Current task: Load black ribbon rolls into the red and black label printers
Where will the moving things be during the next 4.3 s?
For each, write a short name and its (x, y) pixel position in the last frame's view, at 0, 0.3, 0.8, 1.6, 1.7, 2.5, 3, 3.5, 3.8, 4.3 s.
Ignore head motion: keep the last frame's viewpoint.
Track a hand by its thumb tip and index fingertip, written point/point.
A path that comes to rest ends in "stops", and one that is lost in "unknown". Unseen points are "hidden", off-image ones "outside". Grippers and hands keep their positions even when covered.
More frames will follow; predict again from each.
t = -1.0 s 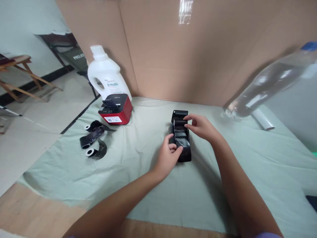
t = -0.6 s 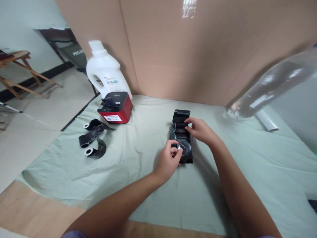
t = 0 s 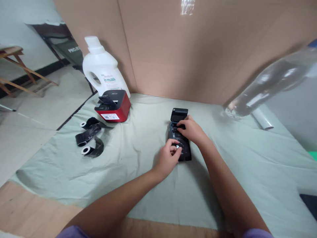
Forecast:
black label printer: (180, 137) (181, 137) (180, 135) (179, 138) (179, 139) (179, 140) (179, 140) (178, 138) (188, 135) (258, 144)
left hand: (181, 147)/(179, 145) (181, 147)/(179, 146) (181, 147)/(179, 148) (180, 152)/(178, 150) (180, 152)/(178, 151) (180, 152)/(178, 152) (180, 151)/(179, 152) (187, 168)/(190, 168) (191, 174)/(196, 171) (199, 179)/(201, 163)
right hand: (179, 128)/(177, 126) (179, 128)/(178, 126) (180, 126)/(182, 126) (185, 125)/(183, 122) (185, 129)/(182, 127) (180, 130)/(177, 124) (179, 130)/(178, 122) (168, 140)/(176, 119) (184, 138)/(191, 119) (249, 142)/(270, 129)

